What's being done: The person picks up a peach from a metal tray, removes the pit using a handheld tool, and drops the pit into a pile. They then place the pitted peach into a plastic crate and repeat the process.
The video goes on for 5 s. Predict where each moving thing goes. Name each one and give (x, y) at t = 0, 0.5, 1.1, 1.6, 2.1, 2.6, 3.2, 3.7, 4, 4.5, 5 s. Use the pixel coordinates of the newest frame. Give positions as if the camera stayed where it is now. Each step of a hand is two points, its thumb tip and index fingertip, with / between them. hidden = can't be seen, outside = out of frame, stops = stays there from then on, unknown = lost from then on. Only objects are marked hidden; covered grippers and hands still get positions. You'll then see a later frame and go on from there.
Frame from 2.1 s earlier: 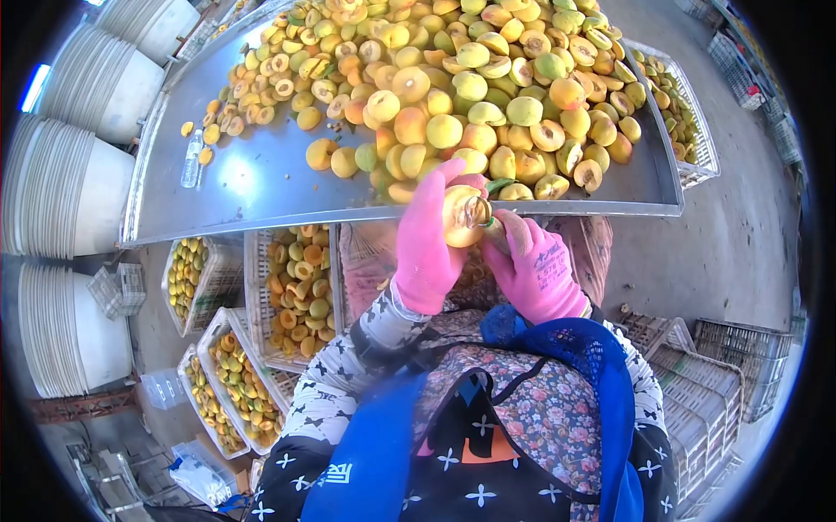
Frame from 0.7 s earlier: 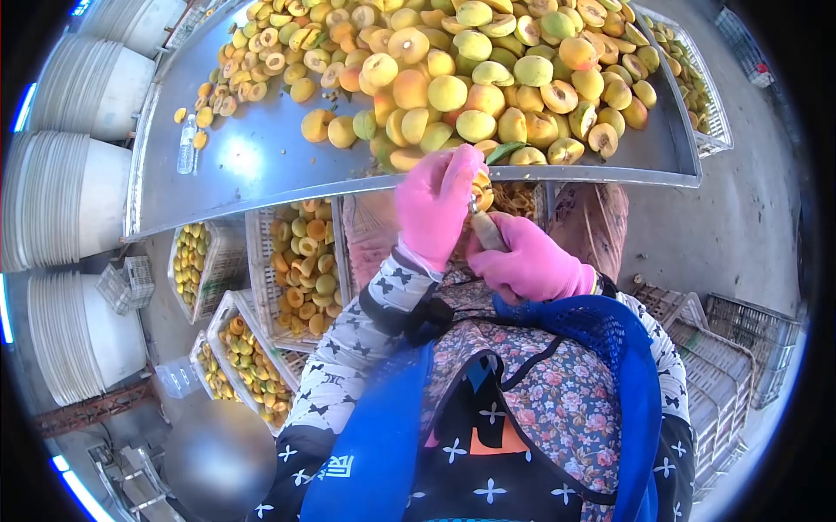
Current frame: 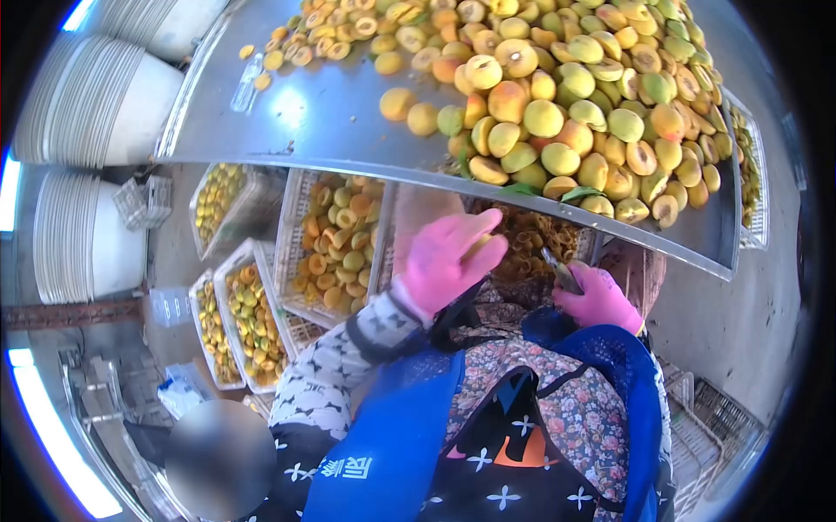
metal pitting tool: (562, 273) (544, 260) (550, 265) (549, 226) (591, 215) (566, 226) (546, 249) (561, 259) (569, 264) (572, 270) (562, 257)
yellow peach half: (478, 245) (464, 232) hidden hidden hidden hidden hidden hidden hidden hidden hidden
yellow peach half with dark center: (397, 104) (397, 104) (404, 99) (484, 166) (529, 195) (543, 211) (546, 213) (558, 222) (559, 221) (520, 200) hidden
left hand: (490, 239)/(489, 211) (465, 207)/(464, 203) (407, 113)/(399, 81) (444, 145)/(501, 143) (519, 198)/(544, 155) (540, 191)/(547, 167) (535, 180)/(544, 177) (554, 192)/(569, 196) (564, 186)/(566, 198) (498, 158)/(538, 166) (432, 136)/(418, 99)
right hand: (557, 293)/(567, 285) (539, 279)/(547, 269) (541, 286)/(550, 277) (538, 252)/(554, 217) (581, 231)/(600, 209) (560, 246)/(579, 222) (536, 267)/(554, 257) (545, 291)/(542, 288) (557, 299)/(545, 289) (571, 284)/(582, 279) (554, 279)/(564, 264)

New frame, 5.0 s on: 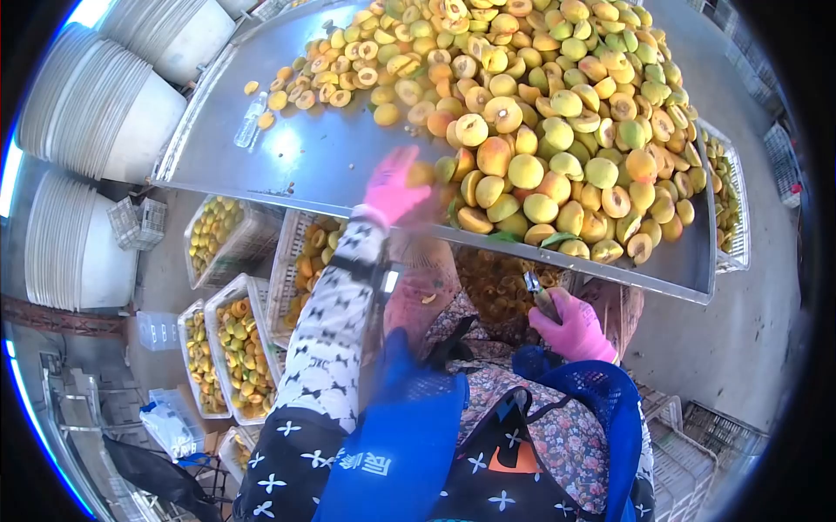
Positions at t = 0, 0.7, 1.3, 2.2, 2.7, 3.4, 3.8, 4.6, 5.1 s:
metal pitting tool: (541, 296) (537, 268) (539, 279) (523, 281) (522, 293) (542, 314) (547, 315) (559, 203) (558, 195)
pale yellow peach half: (419, 175) (504, 244) (499, 241) (516, 254) (524, 260) (345, 251) hidden hidden hidden
yellow-orange peach half: hidden hidden hidden hidden hidden hidden (474, 125) (536, 214) (530, 209)
small yellow peach half: hidden hidden hidden hidden hidden hidden (478, 127) (541, 213) (535, 207)
left hand: (425, 187)/(413, 153) (492, 227)/(517, 208) (491, 224)/(506, 200) (522, 215)/(536, 220) (529, 221)/(538, 244) (368, 245)/(361, 237) (481, 136)/(469, 100) (542, 221)/(545, 196) (520, 196)/(532, 193)
right hand: (533, 315)/(543, 303) (528, 285)/(545, 265) (525, 302)/(539, 284) (510, 295)/(523, 293) (514, 307)/(521, 303) (541, 330)/(551, 322) (543, 329)/(555, 321) (527, 226)/(541, 198) (529, 214)/(537, 188)

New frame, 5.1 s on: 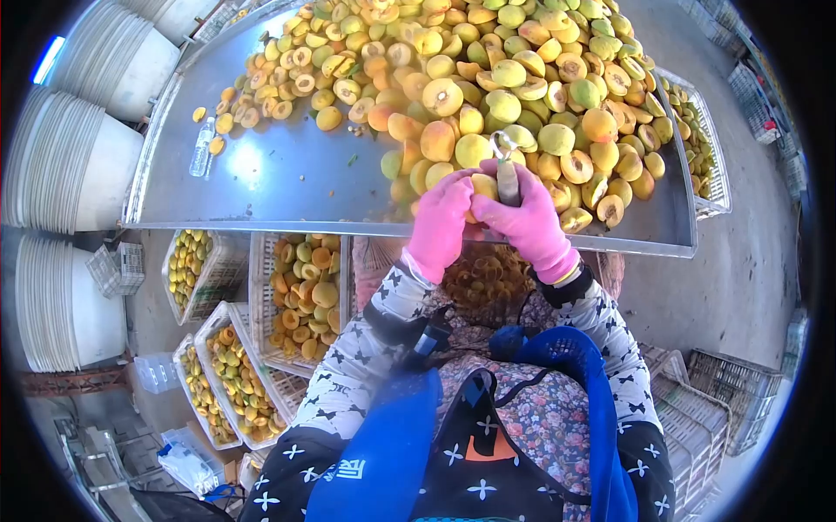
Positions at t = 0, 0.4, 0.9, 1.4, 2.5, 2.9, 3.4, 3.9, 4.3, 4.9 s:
metal pitting tool: (506, 174) (514, 158) (492, 172) (472, 238) (506, 291) (523, 267) (524, 206) (487, 241) (483, 266) (493, 275)
yellow-orange peach half: (478, 193) (448, 187) (428, 201) (454, 232) hidden hidden hidden hidden hidden hidden
small yellow peach half: (485, 189) (472, 186) (475, 193) hidden (473, 222) (468, 227) (464, 225) (470, 231) (474, 242) (483, 247)
left hand: (465, 182)/(480, 175) (452, 174)/(459, 174) (406, 168)/(447, 171) (447, 188)/(468, 194) (424, 240)/(400, 192) (447, 223)/(471, 187) (436, 218)/(458, 184) (455, 210)/(466, 191) (466, 211)/(482, 207) (486, 207)/(505, 236)
right hand: (475, 201)/(483, 169) (487, 178)/(494, 165) (483, 188)/(499, 166) (472, 258)/(479, 239) (505, 313)/(515, 305) (509, 285)/(515, 268) (507, 228)/(526, 200) (489, 259)/(499, 235) (470, 291)/(482, 272) (478, 308)/(477, 308)

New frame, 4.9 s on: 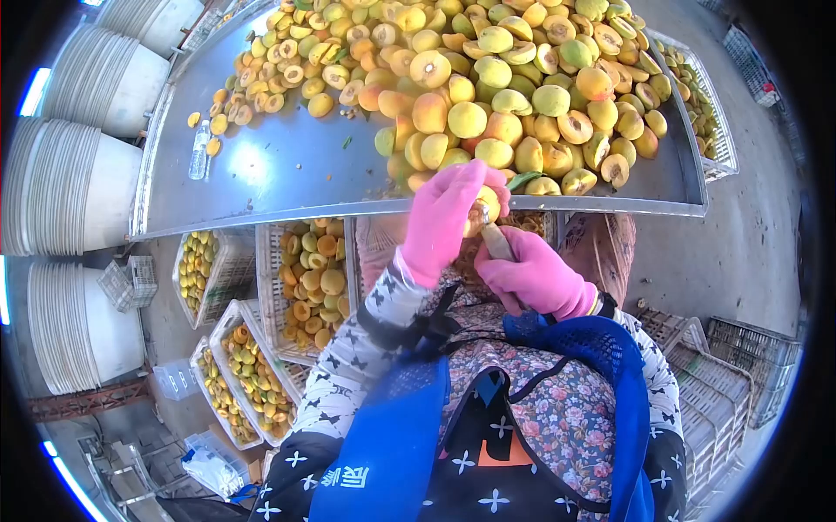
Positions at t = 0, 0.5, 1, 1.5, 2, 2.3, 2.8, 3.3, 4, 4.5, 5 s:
metal pitting tool: (495, 240) (498, 263) (531, 262) (556, 229) (561, 237) (590, 240) (505, 222) (486, 246) (475, 256) (488, 268) (506, 265)
small yellow peach half: (481, 209) (483, 233) (322, 266) hidden hidden hidden hidden hidden hidden hidden hidden
golden peach half: hidden hidden hidden hidden (439, 157) (439, 155) (479, 204) (480, 212) (471, 218) (476, 237) (445, 229)
greenish peach half: (385, 141) (385, 141) (385, 141) (384, 136) (348, 137) stops
left hand: (479, 167)/(504, 197) (501, 202)/(516, 220) (321, 229)/(323, 221) (443, 162)/(427, 133) (436, 177)/(435, 138) (442, 173)/(440, 132) (459, 181)/(488, 162) (466, 184)/(478, 179) (457, 172)/(489, 200) (479, 177)/(499, 216) (431, 187)/(462, 205)
right hand: (482, 276)/(481, 276) (496, 301)/(502, 306) (535, 277)/(540, 257) (551, 245)/(567, 216) (549, 251)/(563, 227) (576, 254)/(589, 232) (500, 246)/(513, 215) (476, 272)/(488, 252) (467, 283)/(469, 271) (485, 308)/(485, 305) (503, 304)/(495, 300)

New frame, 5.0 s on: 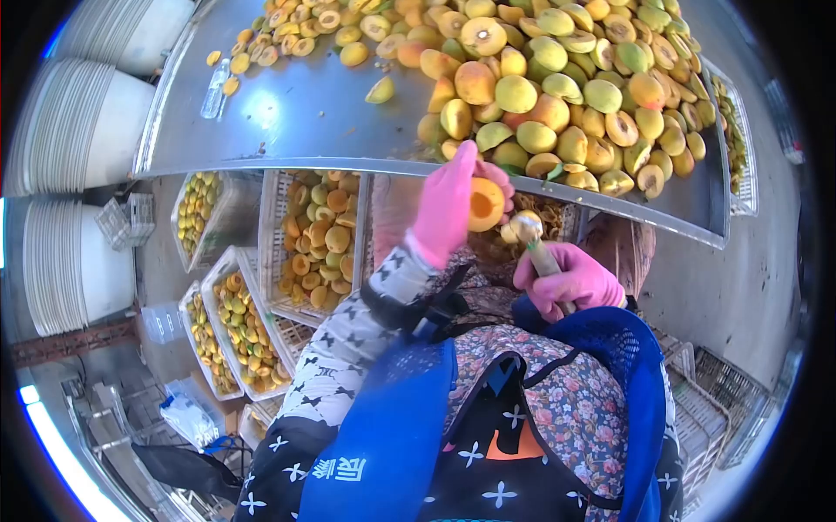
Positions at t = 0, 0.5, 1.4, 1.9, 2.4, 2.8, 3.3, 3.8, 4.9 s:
metal pitting tool: (539, 254) (550, 231) (536, 186) (528, 202) (500, 210) (567, 178) (554, 189) (522, 192) (503, 208)
greenish peach half: (380, 90) (380, 90) (505, 166) (522, 189) (501, 182) (492, 171) (498, 160) (505, 178) (490, 190)
left hand: (475, 156)/(503, 182) (358, 87)/(342, 84) (482, 131)/(511, 120) (523, 156)/(524, 141) (496, 150)/(493, 137) (496, 150)/(508, 124) (452, 138)/(493, 104) (506, 147)/(512, 131) (483, 155)/(507, 157)
right hand: (530, 295)/(521, 289) (553, 255)/(561, 231) (534, 214)/(550, 176) (528, 231)/(541, 211) (488, 240)/(509, 218) (541, 202)/(549, 180) (546, 205)/(565, 183) (529, 216)/(544, 200) (511, 230)/(523, 214)

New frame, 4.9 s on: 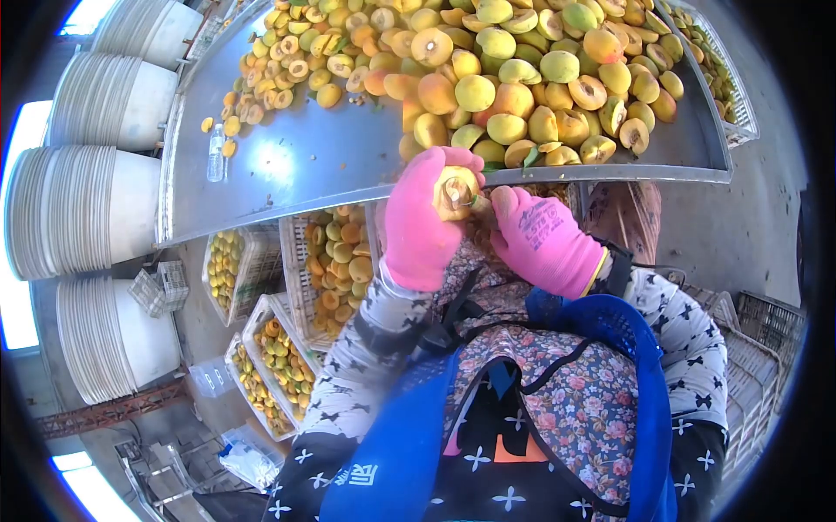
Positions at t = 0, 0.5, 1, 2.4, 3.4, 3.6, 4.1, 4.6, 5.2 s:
metal pitting tool: (481, 206) (483, 219) (486, 224) (479, 222) (497, 235) (506, 251) (546, 239) (551, 170) (567, 132)
greenish peach half: (456, 193) (469, 199) (473, 210) (469, 180) (487, 201) (488, 213) hidden hidden hidden
left hand: (437, 164)/(464, 158) (479, 188)/(472, 156) (471, 174)/(472, 164) (452, 142)/(479, 164) (475, 153)/(506, 188) (487, 158)/(510, 189) (355, 191)/(338, 173) (444, 115)/(424, 69) (463, 111)/(432, 65)
right hand: (495, 224)/(502, 207) (486, 237)/(494, 222) (501, 241)/(505, 220) (471, 262)/(474, 255) (492, 275)/(498, 273) (503, 298)/(508, 291) (560, 263)/(547, 255) (551, 201)/(553, 164) (553, 148)/(559, 112)

